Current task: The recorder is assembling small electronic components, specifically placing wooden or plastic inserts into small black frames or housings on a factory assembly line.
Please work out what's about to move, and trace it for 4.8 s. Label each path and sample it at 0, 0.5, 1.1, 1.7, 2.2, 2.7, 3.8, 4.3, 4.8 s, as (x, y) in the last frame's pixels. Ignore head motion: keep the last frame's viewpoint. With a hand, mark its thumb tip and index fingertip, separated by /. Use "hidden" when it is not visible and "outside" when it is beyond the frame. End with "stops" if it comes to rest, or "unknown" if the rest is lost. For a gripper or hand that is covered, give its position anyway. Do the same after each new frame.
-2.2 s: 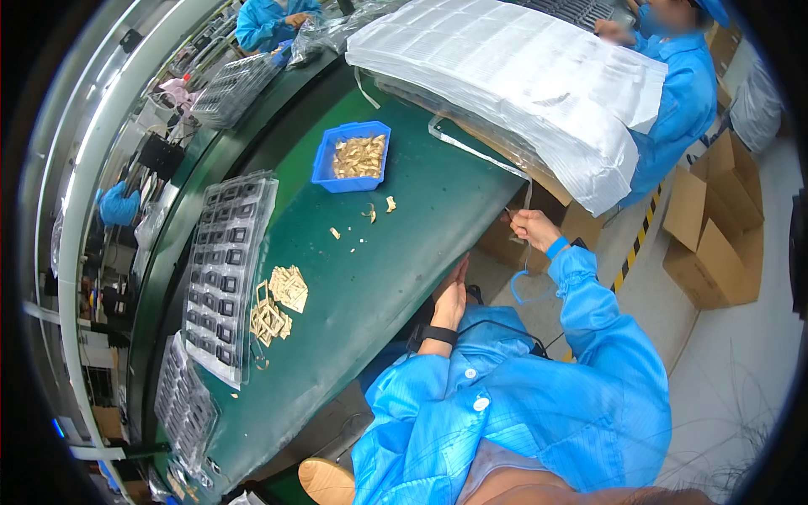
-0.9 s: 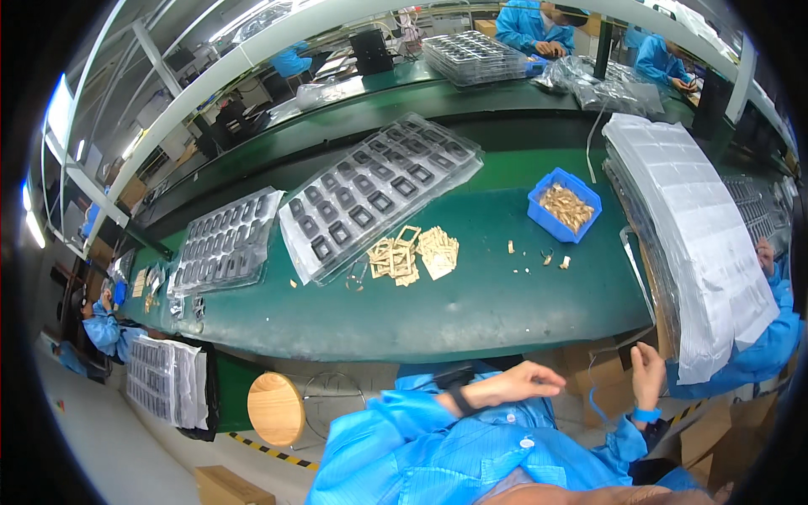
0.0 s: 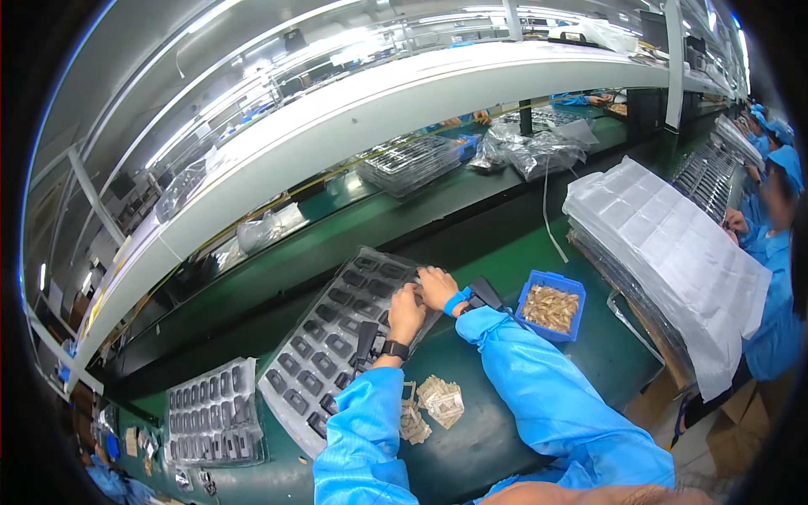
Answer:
dark gray plastic housing with window: (428, 388) (446, 465) (477, 466) (482, 462) (481, 462) (477, 445) stops
dark gray plastic housing with window: (451, 336) (476, 382) (484, 437) (477, 436) (477, 436) (464, 426) stops
thin black adhesive frame with tan backing: hidden hidden hidden hidden hidden (449, 403) (501, 467) stops
left hand: (422, 303)/(418, 290) (427, 449)/(435, 441) (462, 468)/(461, 459) (485, 473)/(503, 461) (484, 479)/(473, 447) (475, 460)/(463, 438) (495, 484)/(492, 477) (492, 480)/(485, 479) (495, 477)/(485, 462)
right hand: (418, 289)/(420, 275) (491, 388)/(482, 377) (491, 430)/(488, 425) (492, 435)/(486, 422) (485, 429)/(479, 419) (456, 399)/(461, 389) (517, 471)/(516, 463) (515, 466)/(520, 457) (514, 457)/(514, 450)

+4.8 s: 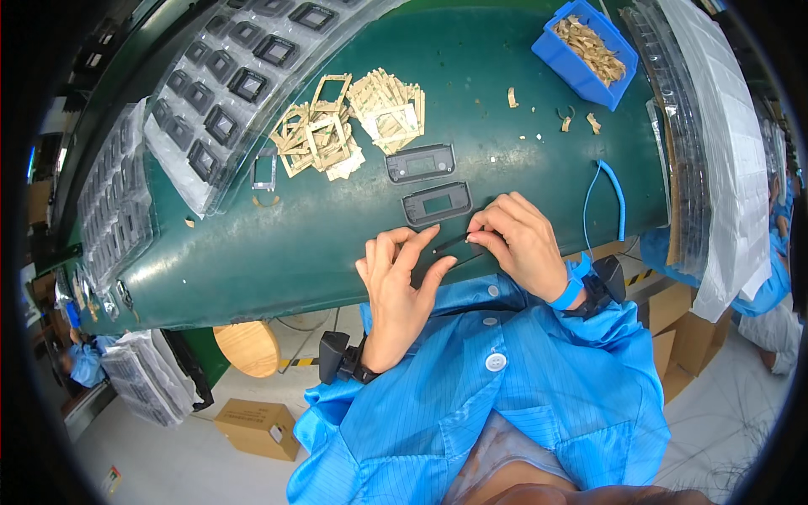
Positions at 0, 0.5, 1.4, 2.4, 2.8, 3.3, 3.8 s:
thin black adhesive frame with tan backing: (458, 251) (460, 252) (459, 250) (487, 128) stops
thin black adhesive frame with tan backing: hidden hidden hidden hidden (402, 122) (396, 126) (444, 248)
left hand: (445, 261)/(436, 233) (440, 255)/(438, 246) (422, 277)/(438, 250) (381, 131)/(376, 108) (389, 132)/(384, 111) (385, 130)/(382, 113) (432, 271)/(433, 258)
right hand: (477, 236)/(482, 226) (480, 239)/(483, 227) (498, 263)/(479, 240) (505, 142)/(512, 134) (420, 119)/(426, 107) (413, 124)/(421, 115) (472, 267)/(470, 256)

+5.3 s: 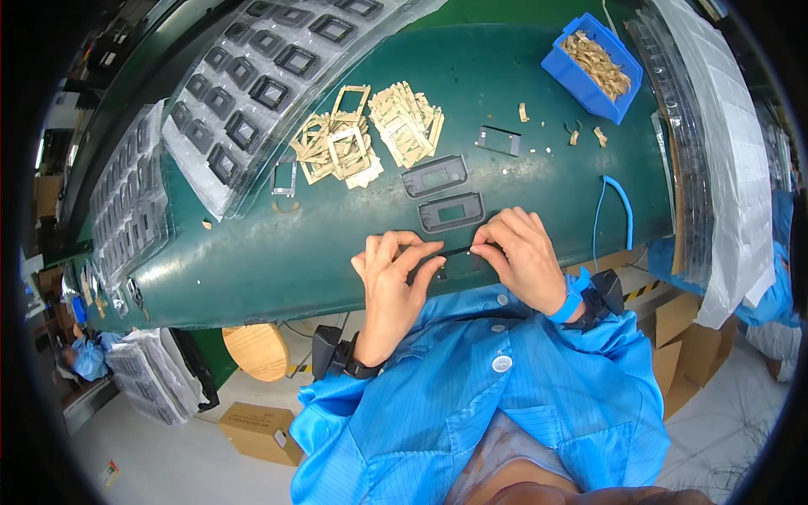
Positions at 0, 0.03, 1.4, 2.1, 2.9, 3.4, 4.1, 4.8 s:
thin black adhesive frame with tan backing: (456, 263) (456, 263) (459, 270) (462, 268) (475, 249) (491, 263) (468, 197) (467, 214)
left hand: (441, 264)/(438, 245) (440, 264)/(438, 246) (442, 266)/(442, 260) (432, 290)/(444, 263) (446, 245)/(461, 222) (463, 257)/(476, 262) (461, 229)/(475, 224) (476, 238)/(481, 229)
right hand: (479, 250)/(484, 241) (479, 250)/(483, 242) (477, 261)/(481, 252) (501, 275)/(481, 256) (497, 238)/(481, 250) (497, 247)/(492, 244) (512, 246)/(506, 225) (496, 231)/(502, 223)

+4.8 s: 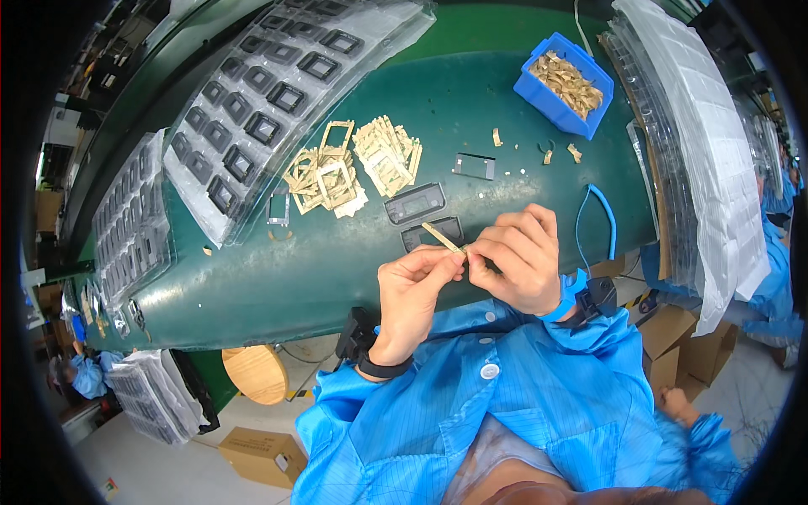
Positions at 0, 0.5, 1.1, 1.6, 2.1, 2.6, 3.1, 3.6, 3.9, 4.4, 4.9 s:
thin black adhesive frame with tan backing: (447, 237) (450, 238) (454, 248) (453, 242) (457, 249) (461, 254) (463, 276) (470, 290) (469, 309) (472, 221) (475, 242)
left hand: (456, 259)/(460, 250) (459, 264)/(462, 257) (463, 266)/(468, 264) (461, 265)/(466, 264) (464, 269)/(469, 267) (468, 274)/(471, 276) (451, 302)/(448, 303) (449, 309)/(443, 314) (454, 309)/(446, 319) (449, 245)/(461, 243) (460, 263)/(468, 262)
right hand: (475, 252)/(479, 244) (479, 258)/(479, 248) (480, 259)/(485, 254) (481, 265)/(481, 252) (484, 262)/(484, 257) (485, 266)/(488, 263) (598, 106)/(600, 105) (532, 178)/(518, 167) (489, 293)/(481, 289) (496, 224)/(486, 229) (485, 267)/(490, 253)

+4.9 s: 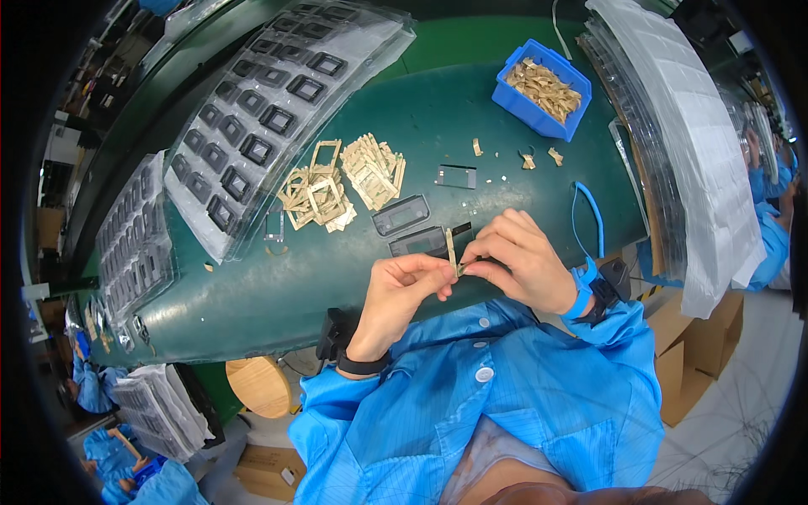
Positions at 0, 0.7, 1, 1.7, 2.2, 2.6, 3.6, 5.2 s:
dark gray plastic housing with window: (418, 242) (418, 242) (418, 242) (418, 242) (421, 246) (430, 268) stops
thin black adhesive frame with tan backing: (460, 249) (472, 263) (448, 240) (475, 332) (464, 271) (448, 270) (440, 275) (440, 275)
left hand: (446, 270)/(455, 268) (451, 275)/(458, 276) (428, 261)/(435, 260) (451, 319)/(453, 317) (411, 272)/(401, 241) (424, 296)/(414, 280) (428, 302)/(424, 281) (428, 303)/(429, 278)
right hand: (470, 272)/(474, 258) (474, 279)/(474, 273) (517, 244)/(517, 250) (471, 311)/(473, 302) (477, 263)/(481, 263) (468, 257)/(472, 262) (460, 264)/(466, 267) (458, 264)/(467, 266)

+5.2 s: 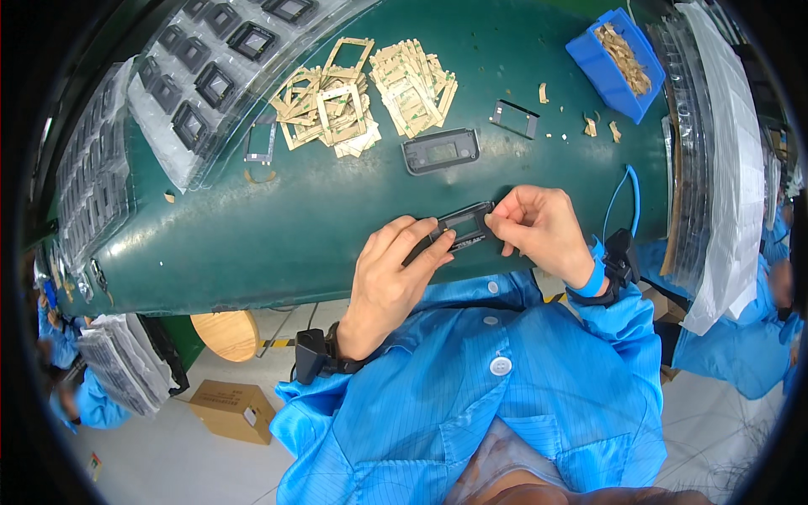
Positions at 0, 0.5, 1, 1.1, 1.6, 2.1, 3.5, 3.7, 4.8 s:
left hand: (443, 261)/(453, 233) (442, 260)/(451, 236) (440, 259)/(450, 235) (441, 259)/(446, 231) (439, 256)/(451, 234) (441, 259)/(448, 230) (425, 258)/(464, 241) (426, 258)/(462, 239) (438, 258)/(451, 242)

